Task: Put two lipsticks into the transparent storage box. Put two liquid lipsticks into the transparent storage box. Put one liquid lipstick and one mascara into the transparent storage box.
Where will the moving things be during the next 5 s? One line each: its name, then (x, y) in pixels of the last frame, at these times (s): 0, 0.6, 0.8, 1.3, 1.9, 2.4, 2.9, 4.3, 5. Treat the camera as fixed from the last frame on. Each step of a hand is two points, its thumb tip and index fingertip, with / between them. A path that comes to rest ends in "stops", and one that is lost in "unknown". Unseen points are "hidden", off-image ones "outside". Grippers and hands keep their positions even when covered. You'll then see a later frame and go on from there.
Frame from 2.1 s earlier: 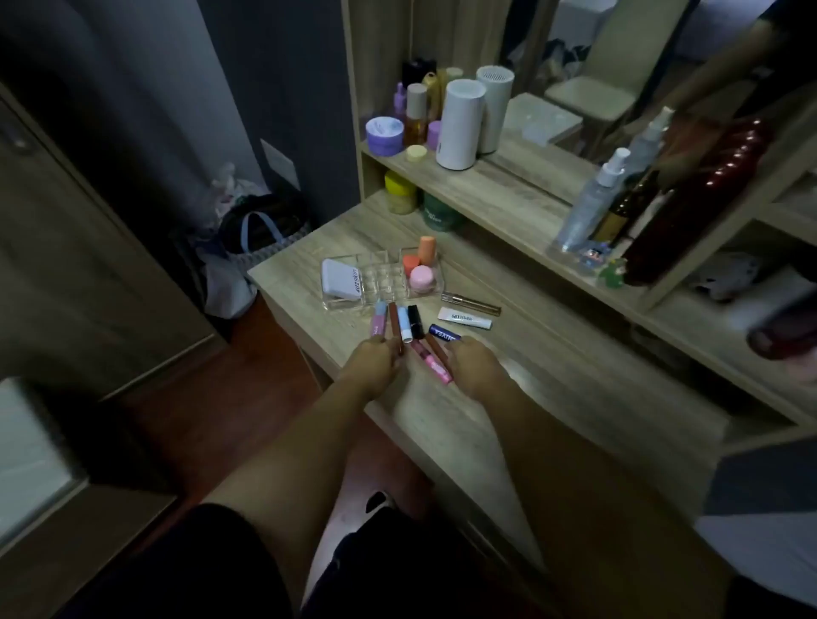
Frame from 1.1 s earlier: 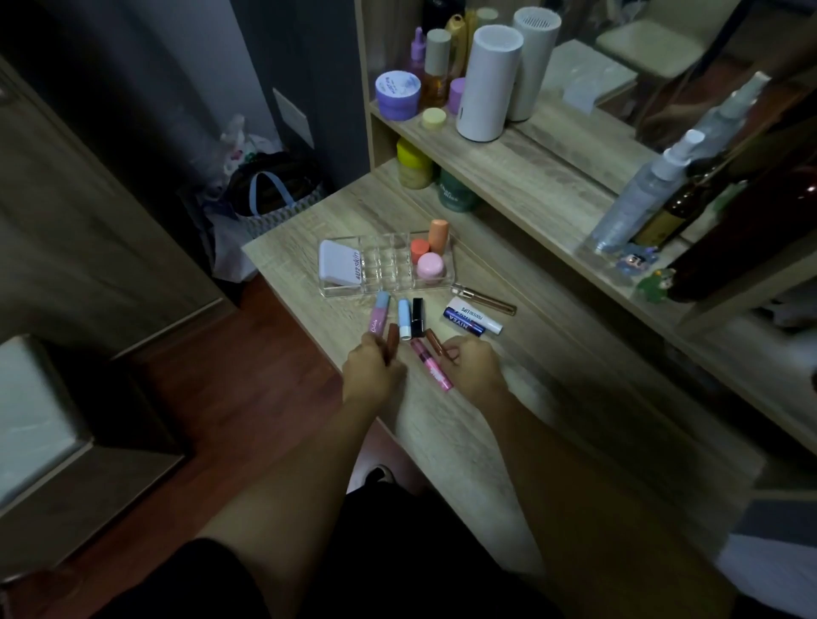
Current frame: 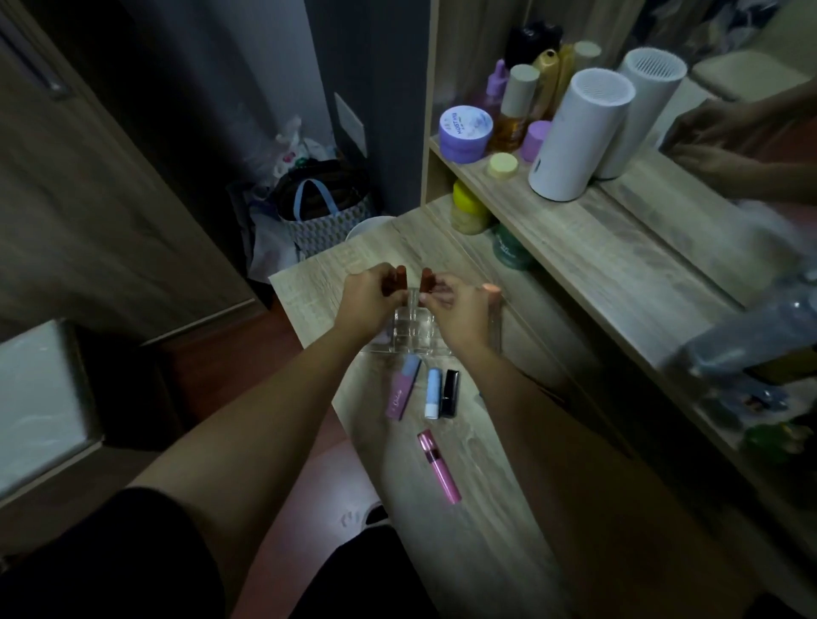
purple liquid lipstick with blue cap: (403, 387) (403, 387) (403, 387) (409, 380) (410, 375) (407, 339) (380, 303) (403, 307) (403, 307)
gold metallic mascara: hidden hidden hidden (515, 377) (518, 375) (494, 354) (456, 290) (446, 282) (446, 282)
small white cosmetic tube: (515, 399) (515, 399) (515, 399) (515, 399) (515, 399) (515, 399) (515, 399) (515, 399) (509, 383)
left hand: (403, 291)/(395, 281) (402, 301)/(396, 281) (399, 302)/(385, 280) (432, 427)/(423, 415) (408, 393)/(395, 387) (408, 368)/(399, 344) (404, 315)/(378, 303) (417, 347)/(392, 349) (443, 443)/(423, 450)
right hand: (425, 299)/(428, 281) (425, 304)/(434, 282) (437, 301)/(445, 277) (535, 374)/(526, 359) (530, 388)/(523, 375) (487, 364)/(488, 335) (450, 300)/(455, 283) (476, 327)/(478, 313) (510, 395)/(514, 378)

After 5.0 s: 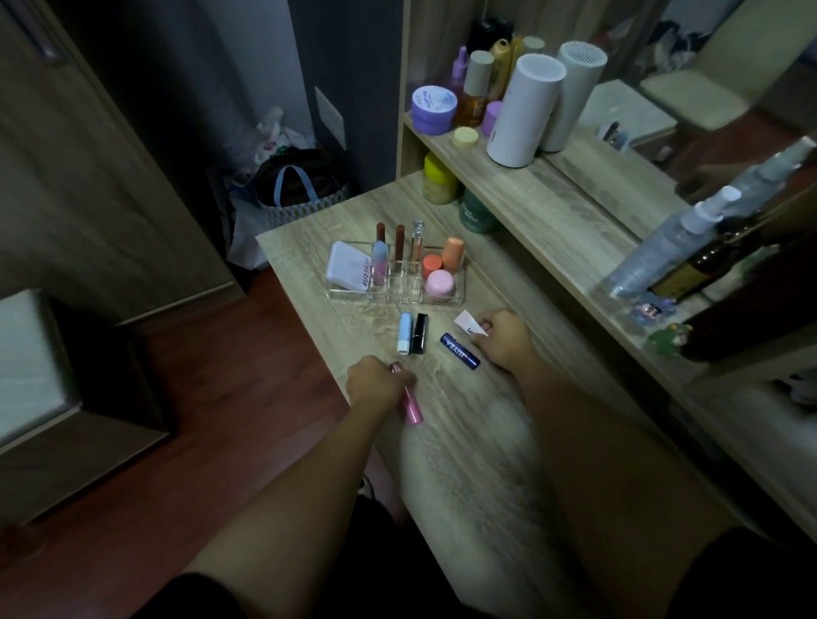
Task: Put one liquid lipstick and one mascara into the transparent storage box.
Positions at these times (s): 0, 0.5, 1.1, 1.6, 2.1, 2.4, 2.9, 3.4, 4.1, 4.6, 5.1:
pink liquid lipstick: (407, 397) (381, 239) hidden hidden (398, 262) stops
small white cosmetic tube: (471, 325) (431, 256) (415, 263) stops
light blue lip balm: (405, 333) (405, 333) (405, 333) (405, 333) (407, 335) (401, 344) (370, 283) (377, 280) stops
dark blue Nivea lip balm: (460, 351) (460, 351) (460, 351) (462, 345) (464, 338) (459, 346) (415, 285) (396, 283) stops
black lipstick: (420, 333) (420, 333) (420, 333) (420, 333) (420, 333) (420, 333) (420, 333) (421, 331) (422, 328) (427, 277) (415, 280)
left hand: (414, 371)/(396, 380) (390, 246)/(385, 234) (395, 251)/(387, 239) (391, 255)/(382, 241) (400, 337)/(403, 326) (402, 343)/(392, 333) (376, 293)/(365, 283) (378, 282)/(371, 274) (376, 328)/(371, 321) (401, 353)/(405, 320) (399, 358)/(403, 323)
right hand: (472, 334)/(475, 322) (433, 256)/(436, 247) (419, 260)/(420, 251) (423, 270)/(431, 247) (462, 337)/(464, 324) (454, 351)/(458, 340) (415, 291)/(425, 276) (395, 290)/(400, 274) (409, 329)/(429, 322) (426, 289)/(434, 272) (418, 289)/(427, 272)

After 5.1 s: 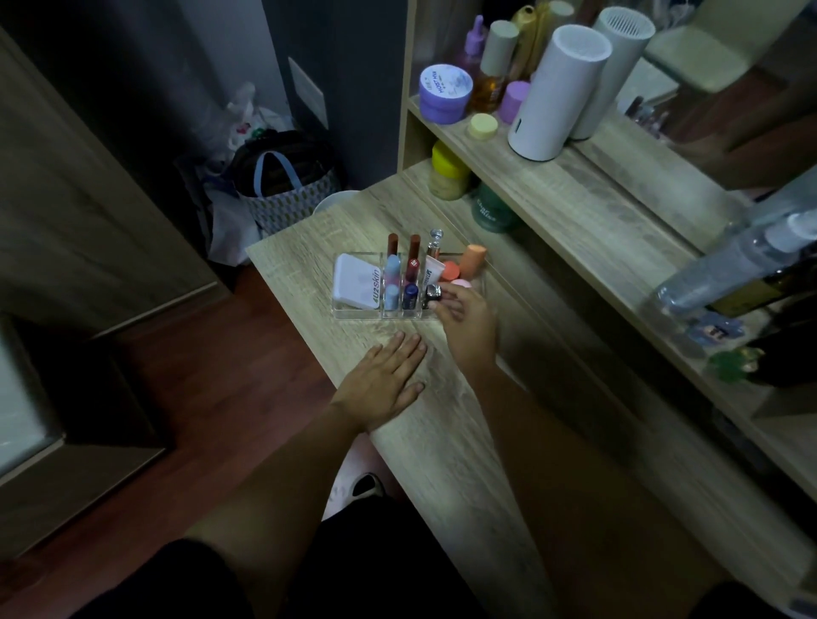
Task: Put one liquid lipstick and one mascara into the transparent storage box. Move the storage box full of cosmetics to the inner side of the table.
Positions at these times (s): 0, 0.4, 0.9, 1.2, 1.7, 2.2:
slim brown lipstick: (392, 245) (392, 245) (392, 245) (392, 245) (398, 245) (475, 282)
slim brown lipstick: (414, 248) (414, 248) (414, 248) (414, 248) (420, 248) (497, 292)
purple liquid lipstick with blue cap: (392, 269) (392, 269) (392, 269) (392, 270) (396, 270) (463, 304)
gold metallic mascara: (434, 244) (434, 244) (434, 244) (435, 246) (439, 245) (517, 297)
pink liquid lipstick: (411, 272) (411, 272) (411, 272) (412, 272) (416, 273) (481, 314)
small white cosmetic tube: (433, 271) (433, 271) (433, 271) (433, 273) (438, 272) (504, 327)
light blue lip balm: (391, 297) (391, 297) (391, 297) (391, 297) (393, 297) (453, 330)
dark blue Nivea lip balm: (410, 296) (410, 296) (410, 296) (410, 296) (414, 296) (473, 336)
black lipstick: (433, 295) (430, 294) (431, 297) (431, 296) (435, 296) (493, 346)
transparent cosmetics storage box: (407, 286) (407, 286) (407, 286) (410, 289) (413, 287) (476, 327)
left hand: (421, 383)/(421, 341) (422, 382)/(422, 340) (360, 340)/(341, 327) (375, 322)/(346, 284) (381, 312)/(351, 266) (438, 341)/(422, 283)
right hand: (438, 305)/(445, 284) (437, 304)/(444, 282) (449, 321)/(473, 301) (439, 329)/(474, 287) (444, 321)/(476, 277) (496, 373)/(545, 339)

